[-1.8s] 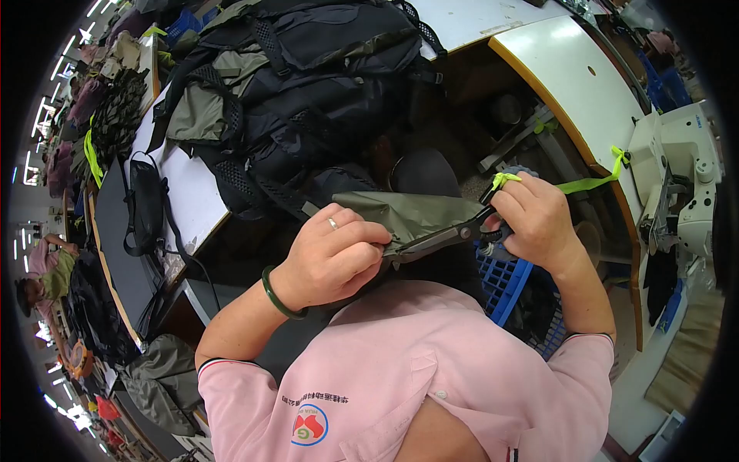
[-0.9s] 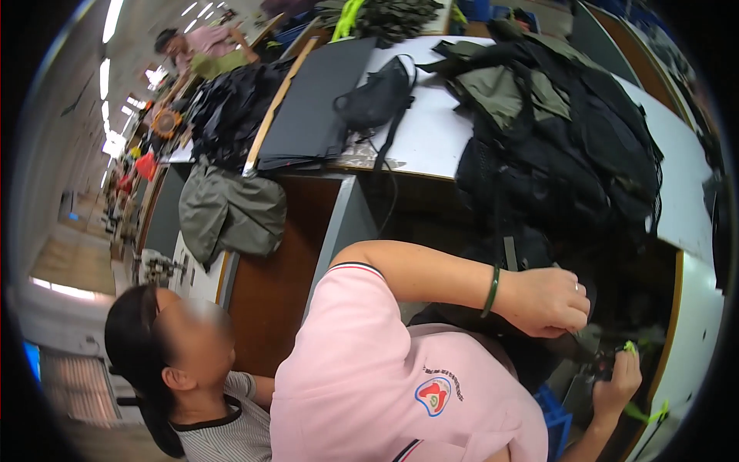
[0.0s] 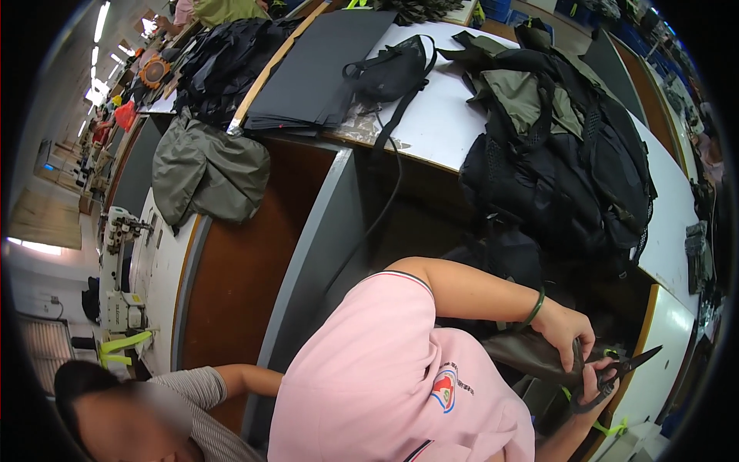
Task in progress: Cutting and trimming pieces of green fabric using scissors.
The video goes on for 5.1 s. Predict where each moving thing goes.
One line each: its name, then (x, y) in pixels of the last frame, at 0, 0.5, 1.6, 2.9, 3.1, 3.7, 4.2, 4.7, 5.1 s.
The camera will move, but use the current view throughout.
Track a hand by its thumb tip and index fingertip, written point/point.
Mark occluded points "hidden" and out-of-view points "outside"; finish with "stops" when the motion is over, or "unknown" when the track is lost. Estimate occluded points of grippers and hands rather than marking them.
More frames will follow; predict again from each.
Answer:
large metal scissors with neon ribbon: (620, 367) (606, 372) (572, 378) (573, 371) (572, 369) (571, 365) (578, 378) (572, 384) (561, 382)
green and black fabric backpack panel: (531, 351) (544, 340) (546, 351) (535, 357) (535, 359) (536, 359) (533, 362) (553, 352) (554, 347)
left hand: (566, 374)/(577, 364) (559, 348)/(568, 342) (547, 359)/(558, 354) (542, 360)/(556, 348) (545, 363)/(555, 353) (545, 361)/(555, 344) (543, 360)/(548, 341) (534, 336)/(532, 341) (537, 343)/(534, 349)
right hand: (589, 370)/(601, 364) (592, 353)/(598, 361) (580, 393)/(589, 391) (581, 390)/(590, 386) (582, 385)/(593, 379) (581, 381)/(594, 374) (567, 382)/(586, 376) (559, 387)/(580, 380) (548, 384)/(566, 372)

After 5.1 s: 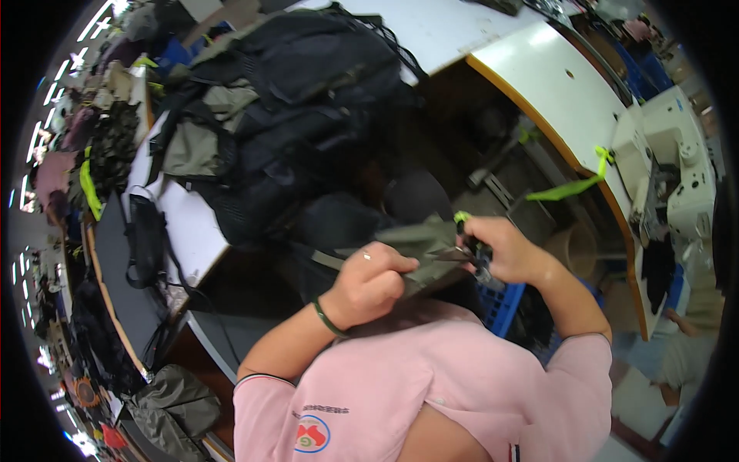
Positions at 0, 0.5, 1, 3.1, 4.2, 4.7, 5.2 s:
large metal scissors with neon ribbon: (472, 254) (683, 338) (658, 401) (356, 174) (442, 112) (536, 152) (498, 198)
green and black fabric backpack panel: (416, 254) (565, 284) (622, 407) hidden hidden hidden hidden
green and black fabric backpack panel: hidden hidden (296, 82) (244, 91) (290, 219) (350, 204) (392, 273)
left hand: (394, 277)/(389, 292) (275, 126)/(272, 128) (271, 79)/(256, 82) (214, 123)/(214, 125) (177, 187)/(190, 121) (240, 233)/(239, 202) (365, 218)/(367, 209)
right hand: (464, 270)/(464, 244) (666, 343)/(676, 333) (664, 391)/(662, 387) (341, 185)/(348, 169) (402, 154)/(410, 137) (477, 179)/(497, 160) (451, 215)/(470, 199)

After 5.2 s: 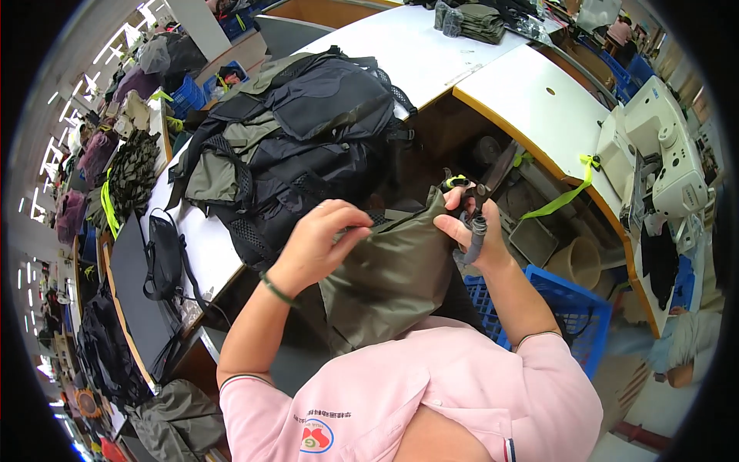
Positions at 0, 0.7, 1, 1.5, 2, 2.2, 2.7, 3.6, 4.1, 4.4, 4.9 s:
large metal scissors with neon ribbon: (476, 206) (466, 228) (465, 237) (504, 194) (453, 234) (456, 241) (469, 224) hidden hidden (659, 115) (476, 233)
green and black fabric backpack panel: (387, 277) (397, 277) (398, 277) (388, 277) (392, 291) (396, 295) (406, 283) (438, 286) (435, 293) (430, 292) (403, 286)
left hand: (362, 231)/(363, 224) (378, 253)/(381, 250) (368, 243)/(368, 240) (368, 232)/(368, 234) (394, 262)/(381, 250) (395, 273)/(385, 264) (397, 257)/(398, 261) (389, 263)/(394, 264) (389, 272)/(393, 273) (387, 263)/(390, 266) (404, 246)/(410, 249)
right hand: (436, 224)/(451, 209) (432, 244)/(446, 226) (435, 244)/(449, 228) (467, 214)/(480, 201) (439, 250)/(448, 227) (440, 258)/(448, 238) (458, 243)/(469, 215) unknown

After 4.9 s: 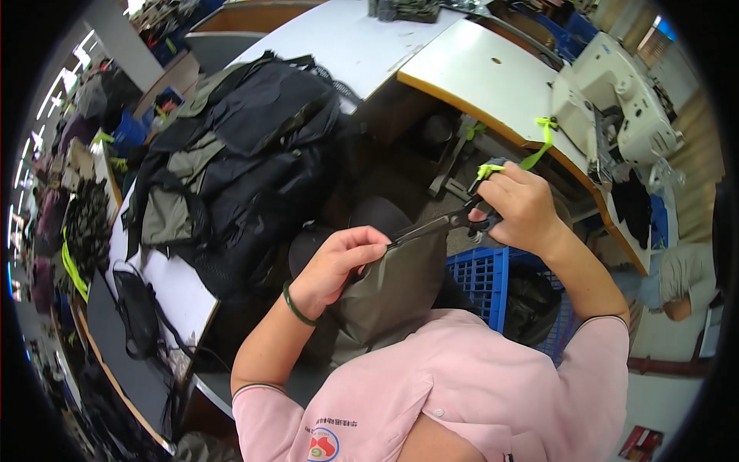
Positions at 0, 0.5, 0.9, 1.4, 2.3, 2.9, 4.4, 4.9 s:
large metal scissors with neon ribbon: (455, 218) (448, 221) (443, 224) (444, 229) (455, 242) (461, 250) (452, 260) (455, 256)
green and black fabric backpack panel: (390, 289) (383, 283) (385, 284) (385, 287) (392, 293) (400, 275) stops
left hand: (381, 248)/(388, 249) (376, 244)/(383, 245) (380, 247)/(387, 246) (381, 250)/(387, 248) (384, 281)/(377, 278) (380, 295)/(380, 289) (378, 280)/(380, 283) (382, 282)/(384, 278)
right hand: (476, 209)/(488, 197) (480, 204)/(480, 196) (469, 204)/(475, 199) (470, 210)/(477, 205) (446, 264)/(447, 243) (491, 234)/(495, 220) (475, 254)/(481, 243) (479, 247)/(483, 238)

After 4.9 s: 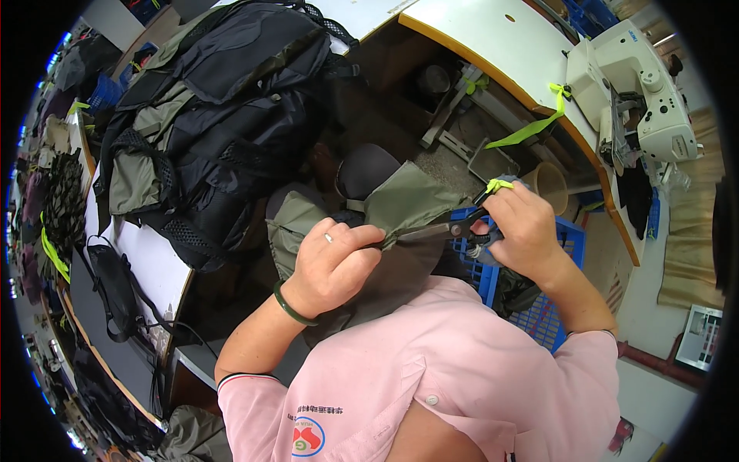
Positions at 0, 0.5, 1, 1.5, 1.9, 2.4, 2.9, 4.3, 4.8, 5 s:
large metal scissors with neon ribbon: (456, 229) (463, 233) (474, 231) (465, 236) (467, 236) (480, 213) (475, 224) (449, 238) (494, 225) (485, 233)
green and black fabric backpack panel: (395, 248) (388, 244) (393, 244) (393, 247) (394, 249) (398, 249) (404, 254) (405, 276) (412, 257) (414, 256)
left hand: (369, 256)/(372, 254) (354, 257)/(356, 265) (369, 259)/(374, 257) (372, 270)/(374, 264) (374, 274)/(376, 268) (373, 275)/(373, 270) (389, 274)/(399, 266) (402, 264)/(408, 258) (395, 264)/(400, 261) (398, 266)/(402, 263)
right hand: (483, 222)/(491, 212) (437, 253)/(450, 242) (499, 235)/(505, 217) (494, 238)/(500, 218) (498, 234)/(504, 217) (459, 242)/(473, 207) (446, 267)/(450, 236) (447, 262)/(441, 237) (526, 221)/(526, 203) (521, 222)/(516, 209)

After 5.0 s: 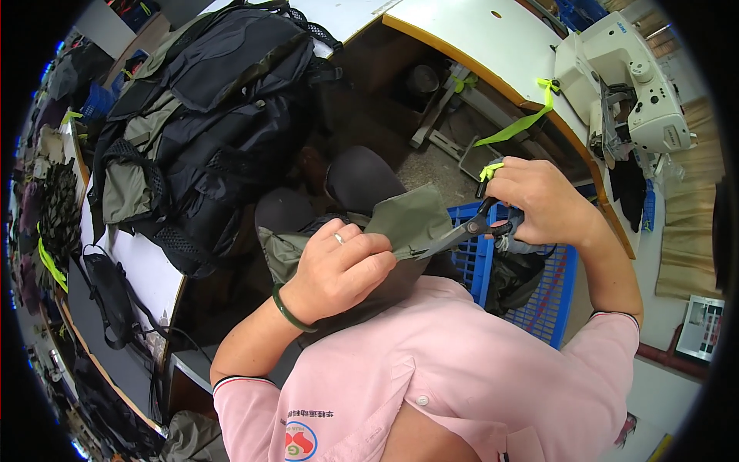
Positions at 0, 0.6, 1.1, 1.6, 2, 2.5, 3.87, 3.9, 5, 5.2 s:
large metal scissors with neon ribbon: (472, 226) (474, 224) (445, 194) (461, 194) (449, 203) (466, 185) (407, 209) (407, 209) (417, 199) (405, 195)
green and black fabric backpack panel: (401, 252) (399, 255) (378, 278) (381, 273) (361, 277) (359, 265) (351, 270) (351, 270) (353, 264) (347, 277)
left hand: (385, 262)/(388, 259) (384, 262)/(387, 259) (393, 257)/(401, 241) (391, 257)/(404, 236) (366, 245)/(368, 234) (314, 258)/(311, 247) (338, 254)/(345, 236) (338, 254)/(345, 236) (342, 253)/(349, 237) (352, 252)/(358, 234)
right hand: (509, 214)/(503, 201) (501, 221)/(503, 200) (438, 233)/(436, 213) (452, 219)/(451, 194) (433, 231)/(433, 203) (451, 218)/(456, 196) (436, 235)/(442, 187) (435, 235)/(442, 187) (433, 222)/(445, 183) (392, 237)/(390, 202)

